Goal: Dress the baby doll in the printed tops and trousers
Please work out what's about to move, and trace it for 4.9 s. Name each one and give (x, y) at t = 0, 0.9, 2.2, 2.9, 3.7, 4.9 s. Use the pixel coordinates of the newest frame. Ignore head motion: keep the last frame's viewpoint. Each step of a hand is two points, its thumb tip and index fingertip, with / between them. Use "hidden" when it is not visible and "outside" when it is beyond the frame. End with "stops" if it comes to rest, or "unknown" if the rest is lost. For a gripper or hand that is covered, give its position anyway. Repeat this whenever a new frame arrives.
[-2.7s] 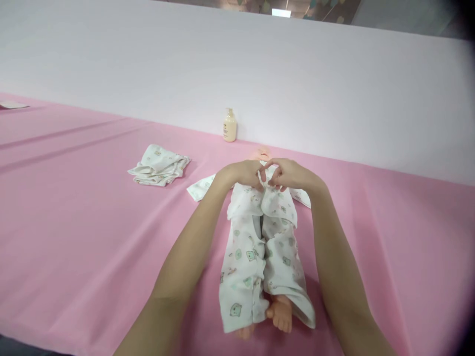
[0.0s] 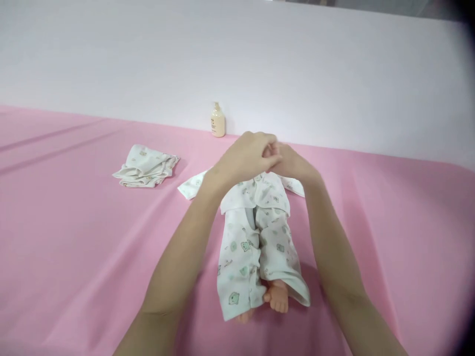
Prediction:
left hand: (274, 158)/(275, 162) (247, 157)/(251, 158) (250, 153)/(255, 153) (248, 165)/(252, 158) (246, 165)/(249, 150) (250, 160)/(250, 162)

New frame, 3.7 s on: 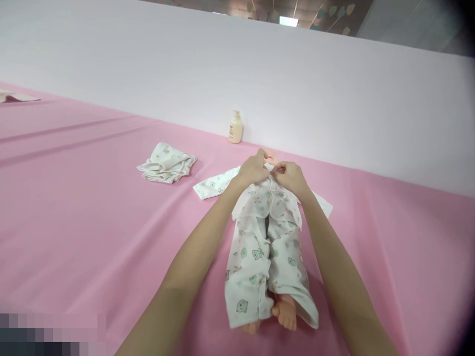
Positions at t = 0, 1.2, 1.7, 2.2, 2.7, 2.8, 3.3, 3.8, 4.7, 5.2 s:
printed white baby top: (268, 195) (269, 194) (268, 194) (267, 194) (267, 196) (266, 198) (266, 198) (267, 197) (286, 179) (293, 196)
left hand: (263, 173)/(268, 159) (268, 169)/(267, 171) (268, 172)/(265, 172) (268, 174)/(265, 176) (269, 188)/(269, 192) (267, 192)/(269, 193) (266, 190)/(266, 192) (267, 183)/(272, 184) (240, 169)/(230, 166) (270, 209)/(272, 175)
right hand: (275, 173)/(271, 174) (278, 173)/(273, 174) (279, 174)/(274, 177) (277, 173)/(285, 178) (280, 187)/(292, 188) (279, 194)/(286, 195) (279, 195)/(277, 195) (282, 190)/(277, 190) (307, 179)/(308, 172) (269, 176)/(265, 174)

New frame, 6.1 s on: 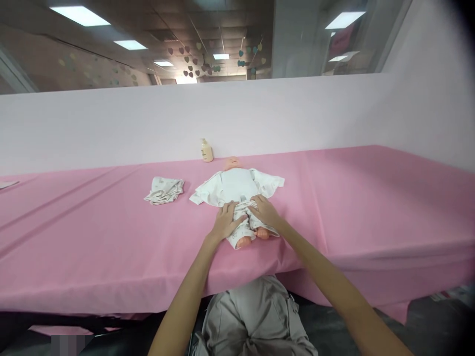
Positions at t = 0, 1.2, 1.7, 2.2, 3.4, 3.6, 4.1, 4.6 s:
printed white baby trousers: (248, 220) (256, 248) (263, 286) outside (270, 261) (277, 283) (294, 301) (273, 298)
left hand: (244, 214)/(238, 204) (248, 251)/(245, 254) (239, 322)/(256, 302) outside (234, 245)/(226, 236) (262, 297)/(267, 276) (262, 277)/(256, 245) (262, 268)/(257, 254)
right hand: (250, 206)/(251, 202) (271, 244)/(267, 238) (290, 315)/(276, 303) outside (282, 217)/(293, 225) (272, 300)/(270, 283) (305, 271)/(297, 273) (276, 265)/(276, 231)

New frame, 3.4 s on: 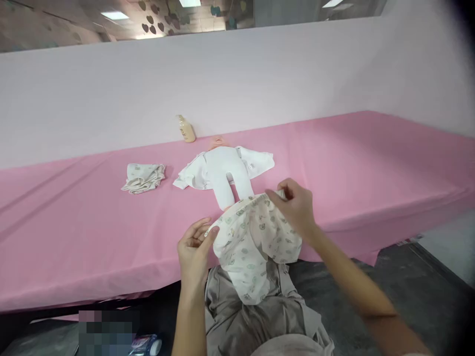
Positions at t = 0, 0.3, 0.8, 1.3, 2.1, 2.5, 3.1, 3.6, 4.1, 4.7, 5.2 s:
printed white baby trousers: (252, 240) (259, 260) (271, 278) (256, 272) (266, 271) (240, 282) (141, 222) (138, 209) (131, 212) stops
left hand: (218, 226)/(210, 218) (245, 275)/(250, 254) (246, 256)/(239, 224) (245, 246)/(241, 234) (256, 289)/(256, 263) (228, 293)/(241, 264) (125, 222)/(128, 213) (155, 215)/(156, 205) (195, 174)/(193, 169) (197, 163)/(197, 165) (193, 175)/(190, 168)
right hand: (266, 194)/(277, 200) (255, 276)/(252, 262) (286, 248)/(278, 251) (257, 244)/(258, 209) (266, 222)/(266, 204) (258, 340)/(247, 336) (265, 294)/(252, 301) (265, 281)/(255, 290) (245, 245)/(241, 252) (202, 166)/(199, 166) (202, 164)/(198, 162)

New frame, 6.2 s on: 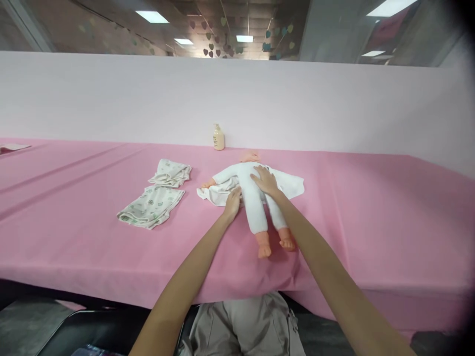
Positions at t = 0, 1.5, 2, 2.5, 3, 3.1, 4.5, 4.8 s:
baby doll with white body: (255, 185) (230, 172) (212, 170) (211, 168) (215, 168) (214, 167) (223, 168) (223, 168)
printed white baby top: (277, 185) (278, 187) (278, 187) (278, 187) (274, 197) (269, 223) (282, 325) outside
left hand: (242, 187)/(246, 188) (221, 180)/(226, 177) (207, 180)/(201, 176) (222, 191)/(222, 181) (218, 189)/(221, 180) (218, 188)/(222, 179) (253, 346)/(263, 320) (229, 336)/(245, 319)
right hand: (252, 175)/(254, 168) (247, 173)/(240, 175) (224, 163)/(221, 169) unknown

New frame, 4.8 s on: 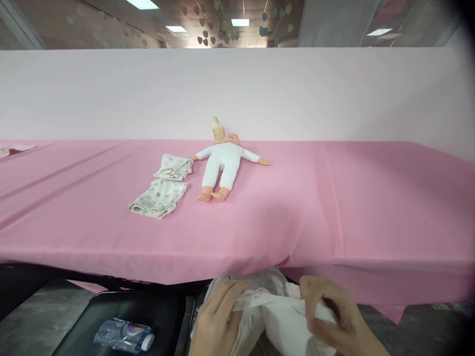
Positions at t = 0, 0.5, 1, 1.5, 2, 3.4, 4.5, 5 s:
printed white baby top: (275, 314) (242, 304) (258, 302) (256, 317) (257, 278) hidden (288, 307) (299, 325)
left hand: (236, 298)/(249, 285) (206, 318)/(211, 314) (194, 317)/(197, 302) (189, 308)/(195, 322) (192, 279)/(222, 252) outside (238, 269)/(245, 263) (274, 243)/(264, 232)
right hand: (307, 316)/(306, 318) (307, 280)/(296, 277) (308, 282)/(329, 301) (309, 301)/(296, 316) (316, 245)/(301, 245) unknown

